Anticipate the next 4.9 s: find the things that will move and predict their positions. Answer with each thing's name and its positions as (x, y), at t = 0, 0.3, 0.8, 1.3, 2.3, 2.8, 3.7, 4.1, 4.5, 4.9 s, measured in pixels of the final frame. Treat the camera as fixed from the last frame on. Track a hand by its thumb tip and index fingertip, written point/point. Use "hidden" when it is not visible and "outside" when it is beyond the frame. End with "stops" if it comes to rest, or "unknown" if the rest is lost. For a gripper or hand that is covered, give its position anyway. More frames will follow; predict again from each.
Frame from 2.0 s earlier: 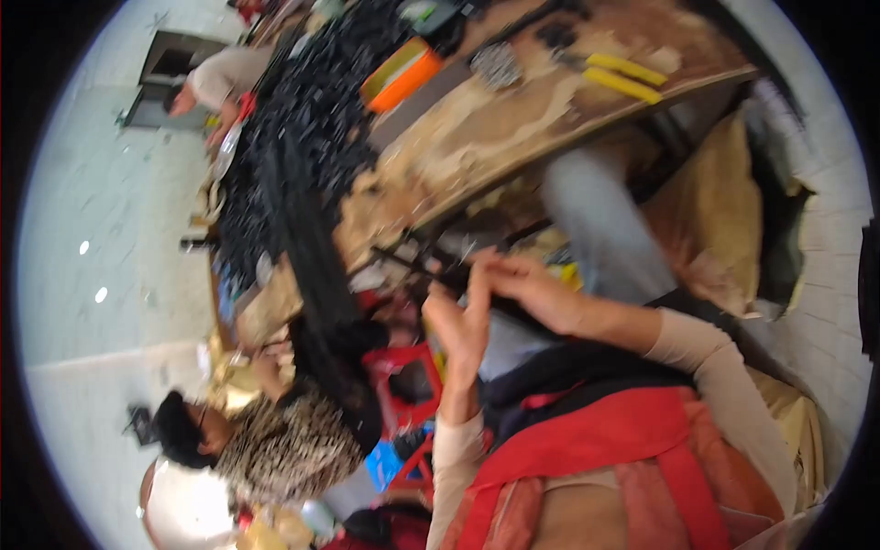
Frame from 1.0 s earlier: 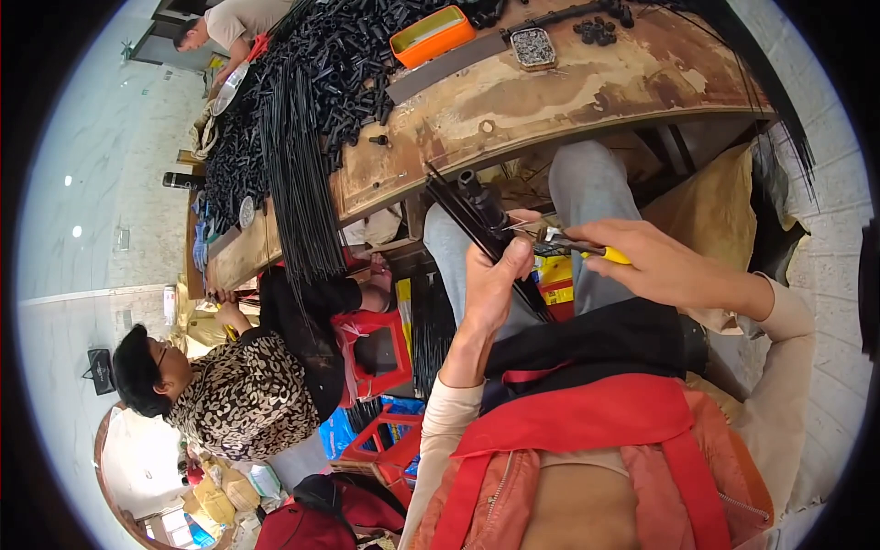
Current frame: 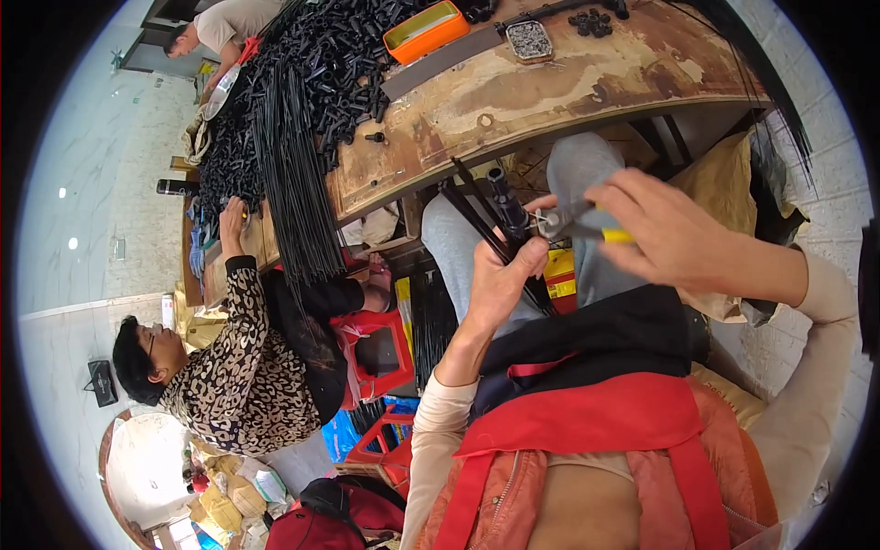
yellow-handled cutting pliers: (601, 224) (607, 274) (589, 219) (570, 207) (564, 242) (564, 232) (563, 195) (580, 248) (577, 248) (571, 208)
bundle of black umbrella ribs with runner: (505, 241) (506, 253) (500, 236) (488, 233) (478, 235) (480, 232) (476, 235) (484, 241) (477, 244) (476, 233)
left hand: (546, 238)/(548, 203) (549, 256)/(561, 222) (533, 228)/(541, 198) (517, 225)/(534, 205) (504, 228)/(513, 238) (509, 214)/(515, 220) (505, 223)/(509, 231) (515, 242)/(513, 239) (513, 238)/(512, 202) (497, 226)/(513, 192)
right hand: (607, 235)/(599, 199) (612, 316)/(610, 307) (602, 242)/(598, 200) (582, 228)/(587, 185) (559, 253)/(582, 271) (564, 253)/(568, 245) (587, 195)/(536, 163) (593, 285)/(566, 232) (610, 289)/(581, 249) (605, 231)/(574, 183)

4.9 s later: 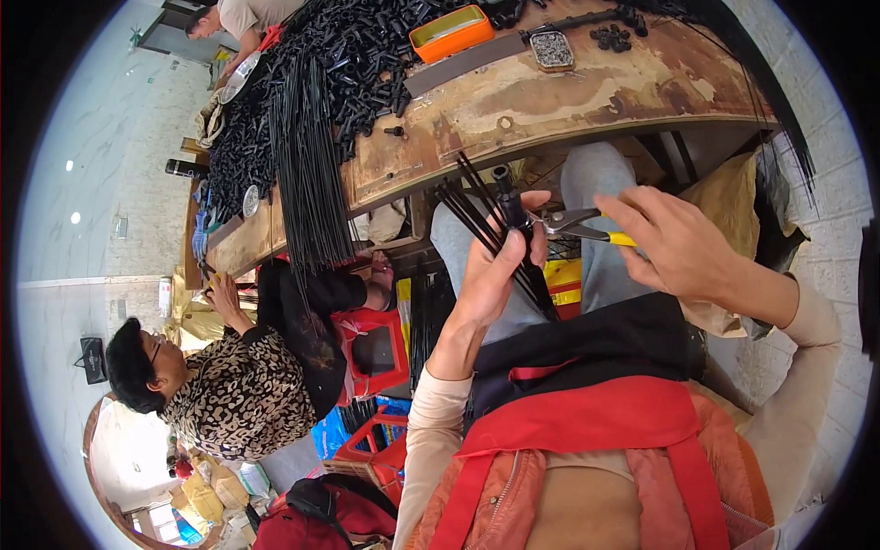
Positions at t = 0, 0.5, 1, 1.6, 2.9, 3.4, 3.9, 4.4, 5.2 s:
yellow-handled cutting pliers: (606, 224) (594, 222) (581, 217) (584, 212) (579, 206) (589, 212) (590, 241) (578, 98) (556, 32)
bundle of black umbrella ribs with runner: (505, 241) (496, 242) (484, 244) (492, 241) (496, 227) (500, 234) (505, 237) (500, 209) (500, 228)
left hand: (529, 236)/(544, 201) (511, 238)/(531, 204) (515, 233)/(505, 208) (520, 226)/(520, 219) (528, 214)/(522, 182) (541, 227)/(543, 203) (543, 231)/(540, 221) (515, 189)/(521, 170) (520, 211)/(527, 196)
right hand: (632, 248)/(608, 198) (625, 247)/(590, 207) (615, 243)/(581, 200) (620, 237)/(586, 193) (600, 261)/(582, 218) (606, 232)/(599, 194) (587, 252)/(591, 259) (591, 97)/(584, 87) (553, 45)/(560, 42)

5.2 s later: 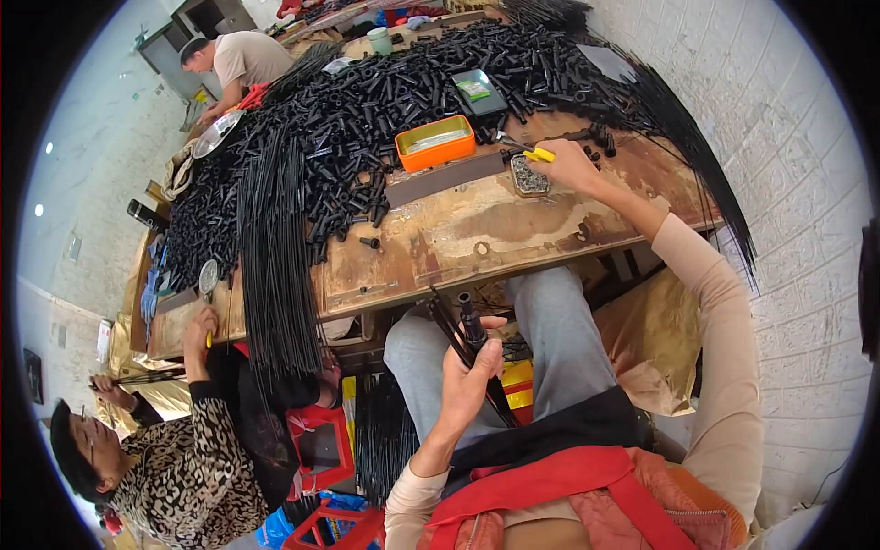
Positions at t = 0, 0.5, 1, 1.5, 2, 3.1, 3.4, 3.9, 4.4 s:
yellow-handled cutting pliers: (533, 153) (537, 151) (530, 178) (545, 355) (546, 367) (575, 412) (575, 388) (567, 392) (570, 403)
bundle of black umbrella ribs with runner: (474, 355) (482, 358) (469, 353) (475, 377) (476, 383) (460, 382) (479, 391) stops
left hand: (496, 340)/(500, 324) (504, 343)/(507, 329) (480, 341)/(489, 315) (472, 371)/(507, 335) (477, 376)/(513, 336) (450, 370)/(501, 373) (466, 374)/(514, 369) (476, 384)/(518, 372) (474, 390)/(517, 374)
right hand: (529, 167)/(534, 162) (532, 164)/(537, 158) (519, 196)/(518, 197) (518, 367)/(514, 354) (519, 378)/(515, 368) (575, 422)/(576, 405) (573, 396)/(575, 381) (563, 397)/(550, 382) (569, 410)/(568, 419)

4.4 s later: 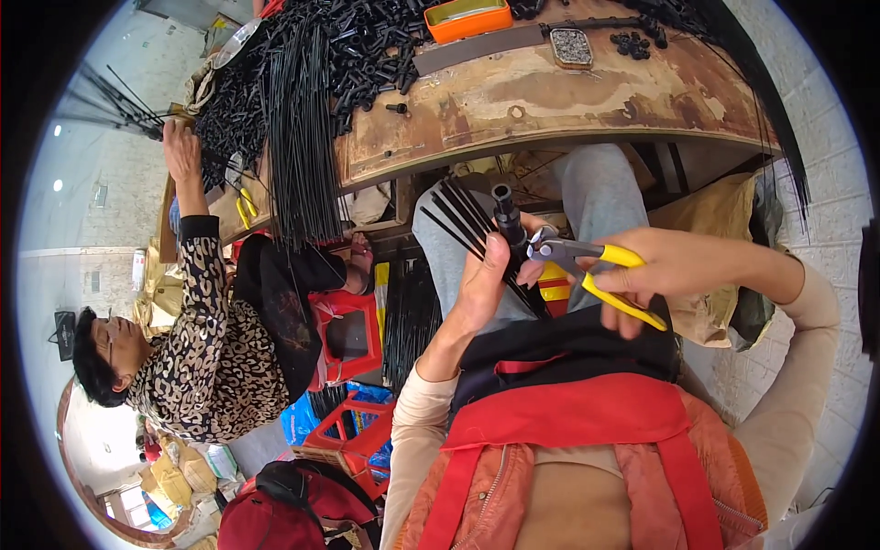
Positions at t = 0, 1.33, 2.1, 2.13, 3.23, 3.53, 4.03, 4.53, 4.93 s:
yellow-handled cutting pliers: (600, 267) (670, 96) stops
bundle of black umbrella ribs with runner: (500, 250) (639, 177) (572, 233) (574, 240) (563, 247) (573, 247) (572, 195) (587, 205) (604, 216)
small black plastic notched cap: hidden hidden hidden hidden hidden hidden hidden (640, 57) (618, 124)
left hand: (489, 237)/(542, 234) (427, 191)/(465, 166) (533, 209)/(528, 182) (545, 209)/(538, 181) (547, 221)/(538, 212) (549, 235)/(540, 213) (556, 169)/(553, 157) (590, 192)/(587, 177) (619, 200)/(625, 158)
right hand: (598, 280)/(597, 297) (750, 176)/(752, 142) (543, 219)/(539, 194) (558, 216)/(558, 193) (565, 228)/(572, 210) (563, 217)/(563, 197) (638, 83)/(631, 82) (650, 63)/(649, 57) (636, 127)/(619, 114)

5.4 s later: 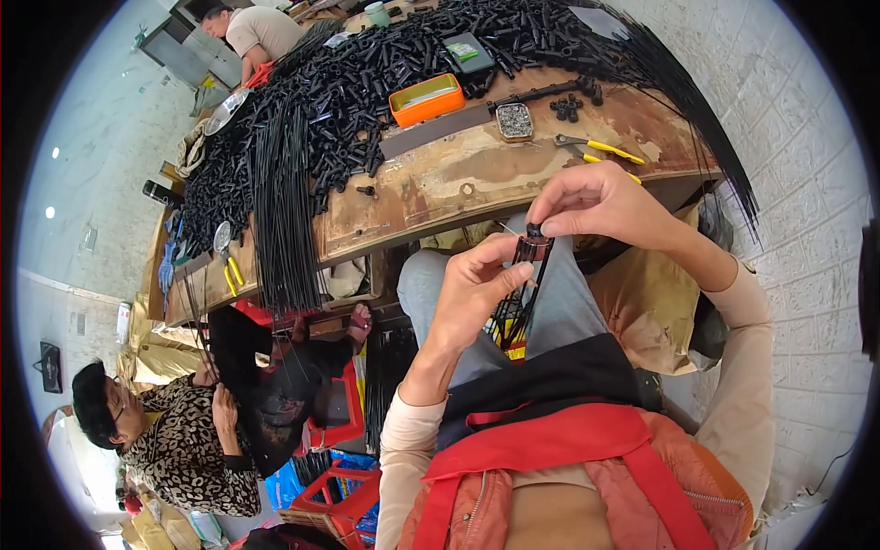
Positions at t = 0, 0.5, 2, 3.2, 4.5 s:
yellow-handled cutting pliers: (597, 151) (597, 151) (597, 151) (597, 151) (562, 234)
bundle of black umbrella ribs with runner: (520, 296) (522, 296) (535, 296) (479, 300) (475, 302)
small black plastic notched cap: (535, 231) (544, 235) (549, 236) (431, 234) (436, 259)
left hand: (530, 272)/(534, 244) (536, 269)/(540, 249) (537, 264)/(540, 248) (452, 240)/(435, 220) (472, 259)/(464, 246)
right hand: (549, 225)/(539, 219) (556, 234)/(552, 229) (560, 259)/(559, 231) (465, 291)/(472, 290) (557, 250)/(545, 237)

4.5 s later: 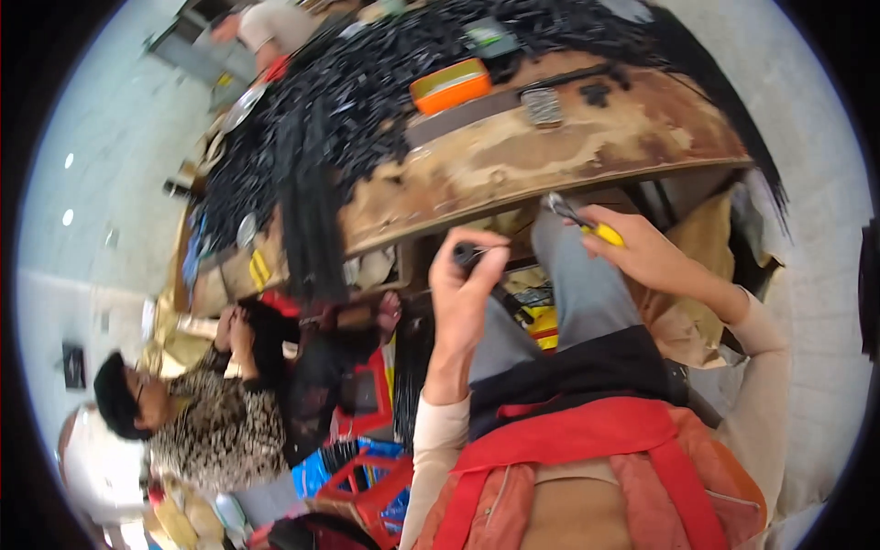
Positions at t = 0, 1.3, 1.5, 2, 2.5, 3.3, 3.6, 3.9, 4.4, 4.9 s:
yellow-handled cutting pliers: (593, 227) (606, 315) (605, 267) (590, 282) (579, 293) (555, 205) (528, 110) (531, 97) (552, 109) (569, 206)
bundle of black umbrella ribs with runner: (506, 298) (543, 325) (532, 310) (524, 313) (517, 319) (494, 295) (499, 279) (500, 283) (499, 299) (509, 318)
small black plastic notched cap: (465, 254) (500, 296) (496, 279) (495, 280) (492, 287) (447, 258) (471, 249) (480, 250) (494, 263) (492, 263)
left hand: (502, 254)/(494, 241) (522, 312)/(533, 280) (525, 295)/(527, 264) (527, 294)/(529, 254) (520, 295)/(525, 258) (470, 256)/(479, 240) (486, 244)/(496, 234) (496, 244)/(505, 235) (499, 268)/(514, 232) (490, 264)/(513, 240)
right hand: (588, 243)/(575, 229) (589, 349)/(577, 333) (595, 331)/(583, 289) (603, 311)/(589, 284) (579, 312)/(575, 292) (567, 215)/(560, 200) (555, 116)/(545, 111) (543, 111)/(545, 107) (538, 124)/(533, 129) (538, 239)/(532, 234)

